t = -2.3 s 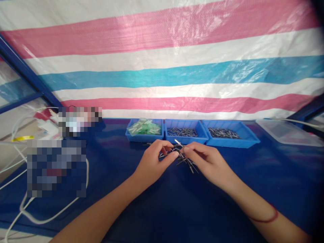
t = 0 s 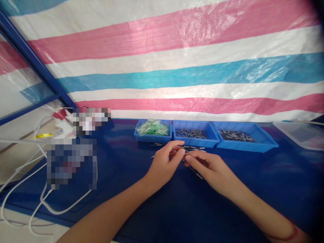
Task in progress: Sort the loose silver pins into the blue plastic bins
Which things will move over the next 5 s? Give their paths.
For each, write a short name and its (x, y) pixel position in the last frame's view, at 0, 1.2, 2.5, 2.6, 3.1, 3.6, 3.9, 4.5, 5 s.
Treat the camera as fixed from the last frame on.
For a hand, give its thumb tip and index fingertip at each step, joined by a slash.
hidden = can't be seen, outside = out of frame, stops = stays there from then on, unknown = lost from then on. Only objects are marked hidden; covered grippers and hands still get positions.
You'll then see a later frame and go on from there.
left hand: (184, 152)/(186, 146) (187, 153)/(188, 159) (184, 163)/(185, 160) (183, 163)/(185, 160) (182, 161)/(182, 160) (180, 157)/(187, 150) (185, 157)/(189, 148) (190, 160)/(191, 162) (191, 161)/(188, 160)
right hand: (187, 158)/(183, 164) (194, 156)/(193, 155) (211, 142)/(209, 140) (204, 146)/(203, 144) (195, 155)/(193, 154) (192, 157)/(188, 150) (190, 157)/(185, 155) (192, 156)/(189, 153) (192, 157)/(188, 156)

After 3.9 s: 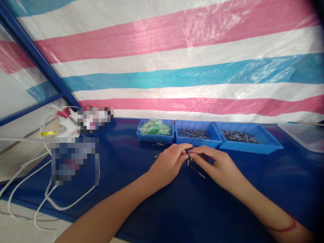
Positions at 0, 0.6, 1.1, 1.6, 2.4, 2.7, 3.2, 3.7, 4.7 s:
silver pin: hidden hidden hidden hidden hidden (182, 156) (189, 154) (191, 157) (240, 123)
left hand: (187, 157)/(192, 147) (193, 159)/(194, 161) (194, 161)/(191, 159) (190, 157)/(188, 152) (179, 159)/(180, 158) (178, 156)/(181, 155) (188, 156)/(188, 153) (195, 164)/(195, 165) (186, 167)/(186, 155)
right hand: (193, 156)/(188, 155) (194, 155)/(192, 153) (195, 157)/(191, 155) (199, 151)/(194, 153) (237, 134)/(238, 133) (217, 140)/(217, 140) (190, 161)/(188, 162) (193, 158)/(192, 159) (248, 130)/(246, 136)

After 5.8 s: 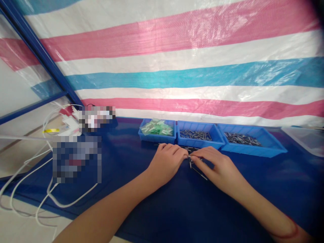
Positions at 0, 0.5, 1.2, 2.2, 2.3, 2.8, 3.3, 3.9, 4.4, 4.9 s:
silver pin: (188, 156) (191, 156) (196, 156) hidden hidden hidden hidden hidden hidden hidden
silver pin: hidden hidden hidden (185, 161) (185, 161) (189, 158) (190, 155) (196, 154) hidden hidden
left hand: (187, 156)/(187, 157) (190, 155)/(190, 155) (194, 158)/(194, 159) (182, 160)/(181, 161) (182, 159)/(180, 159) (192, 154)/(193, 154) (191, 153)/(192, 153) (192, 157)/(194, 155) (186, 162)/(186, 158) (185, 156)/(183, 157)
right hand: (194, 160)/(190, 158) (190, 161)/(187, 161) (199, 158)/(199, 159) (221, 141)/(218, 139) (212, 146)/(209, 145) (190, 163)/(185, 164) (191, 160)/(187, 160) (203, 153)/(202, 155) (269, 129)/(266, 128) (216, 145)/(212, 142)

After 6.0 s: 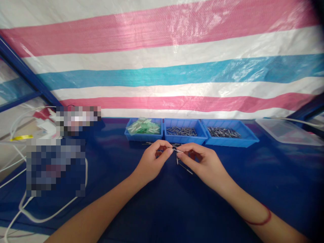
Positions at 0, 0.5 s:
left hand: (171, 150)/(172, 150) (175, 154)/(176, 156)

